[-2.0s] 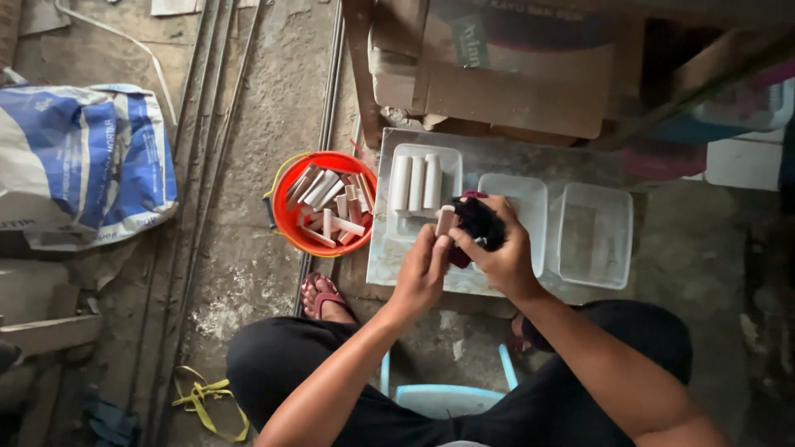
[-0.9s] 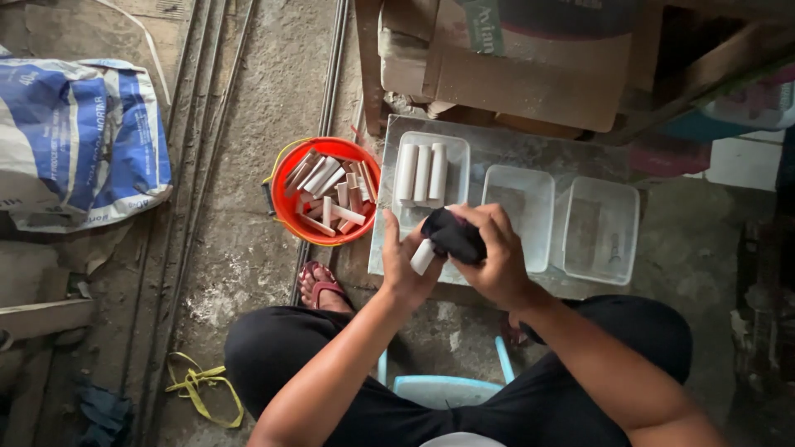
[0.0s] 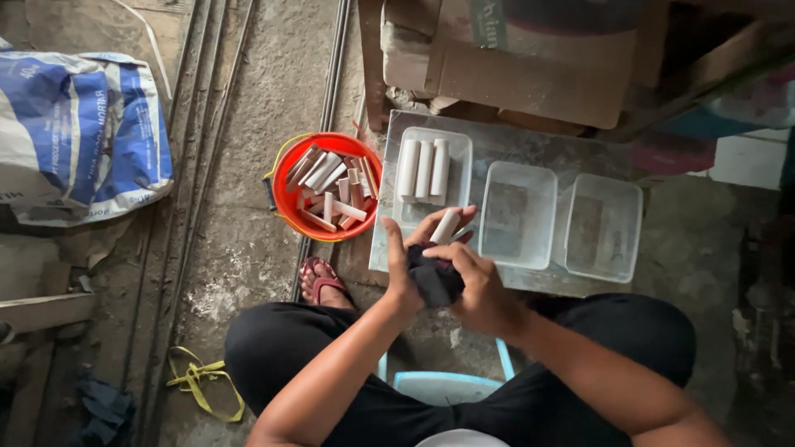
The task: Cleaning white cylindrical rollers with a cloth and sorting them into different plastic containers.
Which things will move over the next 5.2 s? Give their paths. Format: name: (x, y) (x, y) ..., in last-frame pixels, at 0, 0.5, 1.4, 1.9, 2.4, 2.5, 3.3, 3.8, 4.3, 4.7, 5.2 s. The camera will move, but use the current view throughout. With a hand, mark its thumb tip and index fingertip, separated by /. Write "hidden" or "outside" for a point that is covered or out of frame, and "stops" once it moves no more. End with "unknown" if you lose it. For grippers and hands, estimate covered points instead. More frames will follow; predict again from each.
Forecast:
dark maroon and black cloth: (435, 276) (430, 274) (450, 235) (437, 266) (441, 276) (439, 274) (437, 275) (437, 269) (427, 286) (467, 226) (456, 266)
white roller: (445, 228) (439, 226) (432, 256) (441, 226) (442, 233) (441, 231) (434, 232) (429, 238) (429, 234) (428, 243) (437, 245)
right hand: (418, 290)/(423, 246) (422, 272)/(423, 245) (433, 263)/(435, 228) (433, 274)/(425, 252) (434, 283)/(425, 262) (429, 281)/(427, 260) (421, 287)/(424, 256) (423, 281)/(425, 251) (417, 289)/(418, 267) (465, 228)/(463, 200) (441, 250)/(434, 243)

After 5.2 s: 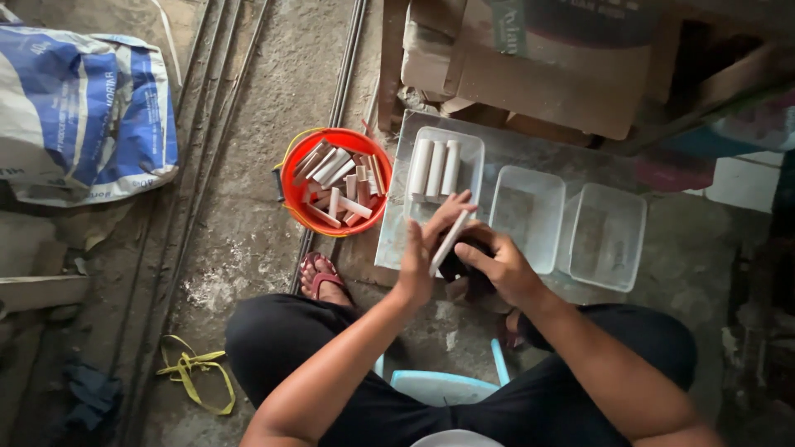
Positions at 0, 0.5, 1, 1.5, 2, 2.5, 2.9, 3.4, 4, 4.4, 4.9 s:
dark maroon and black cloth: (466, 264) (490, 261) (492, 262) (482, 273) (476, 280) stops
white roller: (450, 242) (475, 235) (486, 236) (477, 179) (459, 166) (451, 167) (453, 166) (452, 162) hidden hidden hidden
left hand: (406, 221)/(475, 210) (487, 281)/(478, 220) (473, 287)/(465, 250) (447, 277)/(449, 265) (454, 273)/(455, 267) (453, 275)/(452, 267) stops
right hand: (452, 248)/(445, 241) (482, 228)/(477, 220) (487, 230)/(478, 227) (475, 181)/(487, 160) (457, 165)/(471, 145) (450, 203)/(460, 152) (454, 200)/(456, 156) (441, 202)/(436, 139) (426, 212)/(419, 136) (425, 205)/(419, 136) (420, 209)/(422, 131)

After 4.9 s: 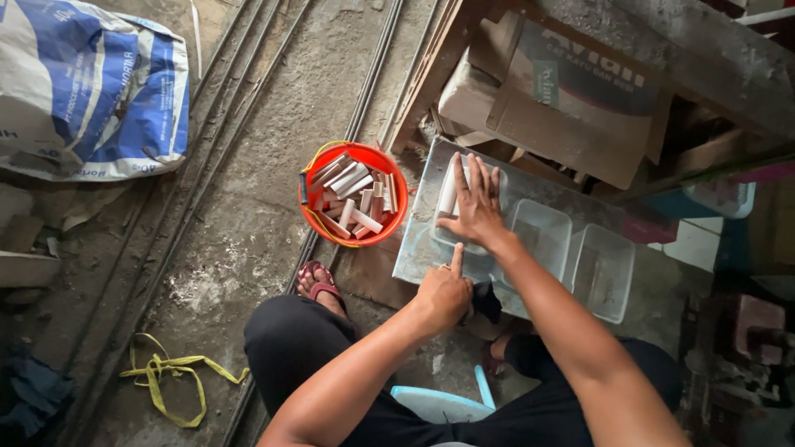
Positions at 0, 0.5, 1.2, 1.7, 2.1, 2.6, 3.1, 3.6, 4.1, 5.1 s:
dark maroon and black cloth: (484, 299) (485, 299) (483, 301) (483, 299) (484, 299) (482, 301) (503, 274) (454, 359) (447, 365) (476, 334)
white roller: (368, 221) (368, 221) (368, 221) (368, 221) (368, 221) (368, 221) (368, 221) (368, 221) (365, 228) (435, 213)
left hand: (464, 293)/(462, 287) (464, 293)/(461, 286) (463, 293)/(461, 288) (461, 294)/(460, 288) (458, 297)/(458, 288) (457, 298)/(457, 288) (489, 294)/(475, 268) (365, 206)/(363, 200) (364, 222)/(362, 221) (441, 216)/(438, 177)
right hand: (438, 228)/(456, 156) (437, 222)/(462, 148) (454, 227)/(463, 159) (450, 229)/(468, 153) (458, 232)/(487, 149) (465, 232)/(478, 159) (491, 308)/(482, 239) (472, 349)/(444, 343) (462, 359)/(447, 351) (466, 289)/(466, 289)

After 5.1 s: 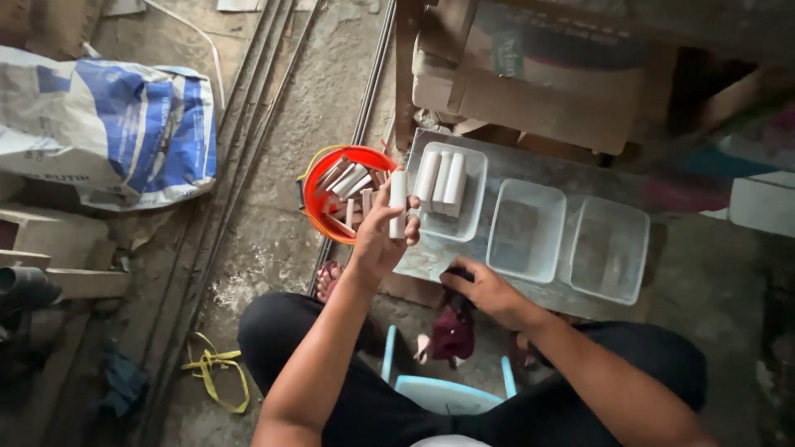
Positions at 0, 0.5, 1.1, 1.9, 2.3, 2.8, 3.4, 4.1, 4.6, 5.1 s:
dark maroon and black cloth: (452, 323) (483, 266) (464, 232) (436, 277) (454, 240) (455, 242) (448, 254) (452, 252) (433, 279) (433, 280)
white roller: (397, 205) (411, 213) (427, 233) (444, 241) (434, 264) (438, 267) (433, 266) (433, 262) (435, 242) (434, 243)
left hand: (401, 207)/(400, 170) (410, 211)/(415, 181) (403, 207)/(441, 194) (391, 224)/(458, 219) (387, 221)/(456, 214) (394, 222)/(457, 235) (389, 225)/(450, 220) (387, 226)/(455, 218) (388, 223)/(447, 218) (389, 223)/(447, 219)
right hand: (439, 278)/(442, 278) (506, 205)/(485, 210) (489, 226)/(494, 205) (418, 292)/(432, 266) (436, 245)/(451, 228) (435, 244)/(449, 227) (430, 257)/(434, 235) (433, 255)/(444, 236) (411, 284)/(420, 267) (414, 286)/(418, 266)

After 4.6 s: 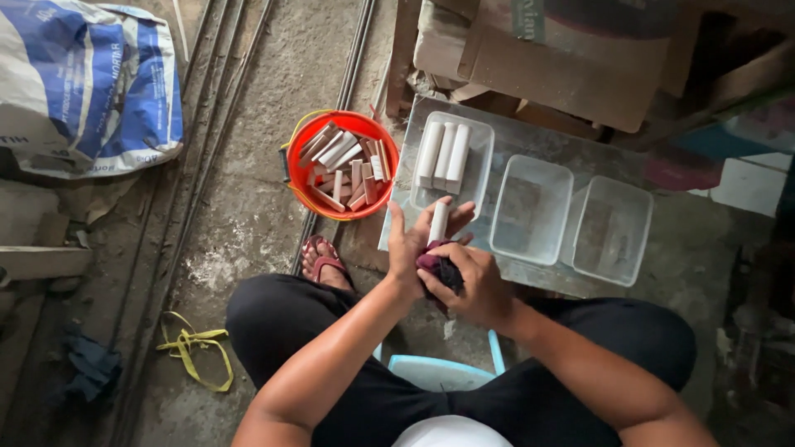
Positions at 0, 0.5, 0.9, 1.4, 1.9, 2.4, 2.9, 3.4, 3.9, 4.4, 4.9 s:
dark maroon and black cloth: (440, 267) (439, 267) (476, 223) (474, 223) (467, 226) (446, 230) (459, 242) (464, 241) (468, 248) (491, 253) (458, 264)
white roller: (439, 225) (437, 226) (446, 250) (451, 242) (445, 248) (438, 263) (432, 243) (436, 241) (445, 245) (478, 226) (465, 158)
left hand: (388, 204)/(451, 199) (389, 204)/(450, 200) (445, 219)/(463, 209) (447, 218)/(454, 193) (447, 208)/(464, 200) (424, 210)/(445, 195) (418, 210)/(448, 200) (423, 202)/(446, 200) (447, 209)/(449, 209) (489, 278)/(476, 229) (456, 282)/(461, 233)
right hand: (416, 272)/(426, 254) (418, 274)/(422, 253) (465, 206)/(473, 195) (469, 212)/(478, 193) (458, 217)/(463, 192) (433, 242)/(434, 217) (442, 243)/(442, 222) (462, 232)/(450, 215) (448, 251)/(454, 251) (475, 226)/(481, 222) (465, 163)/(478, 134)

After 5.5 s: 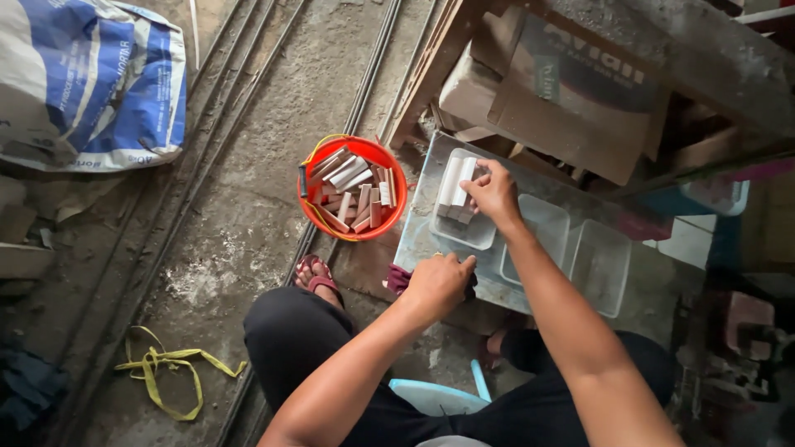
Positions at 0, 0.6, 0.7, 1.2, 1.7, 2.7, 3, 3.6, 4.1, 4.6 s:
dark maroon and black cloth: (462, 284) (475, 268) (481, 251) (455, 301) (432, 340) (440, 334) (441, 332) (443, 322) (465, 316) (528, 259)
white roller: (349, 171) (349, 171) (349, 171) (349, 171) (349, 171) (356, 167) (360, 169) (364, 163) (366, 148) (482, 235)
left hand: (458, 293)/(467, 263) (477, 285)/(472, 249) (485, 266)/(476, 228) (438, 206)/(433, 215) (340, 190)/(324, 185) (335, 168)/(316, 177) (341, 172)/(329, 174) (346, 172)/(345, 172) (358, 158)/(354, 156) (481, 217)/(474, 219)
right hand: (464, 185)/(476, 167) (478, 205)/(476, 187) (480, 261)/(476, 214) (466, 304)/(450, 269) (455, 346)/(424, 332) (461, 347)/(430, 321) (467, 339)/(433, 321) (466, 325)/(435, 312) (472, 316)/(449, 293) (541, 245)/(532, 224)

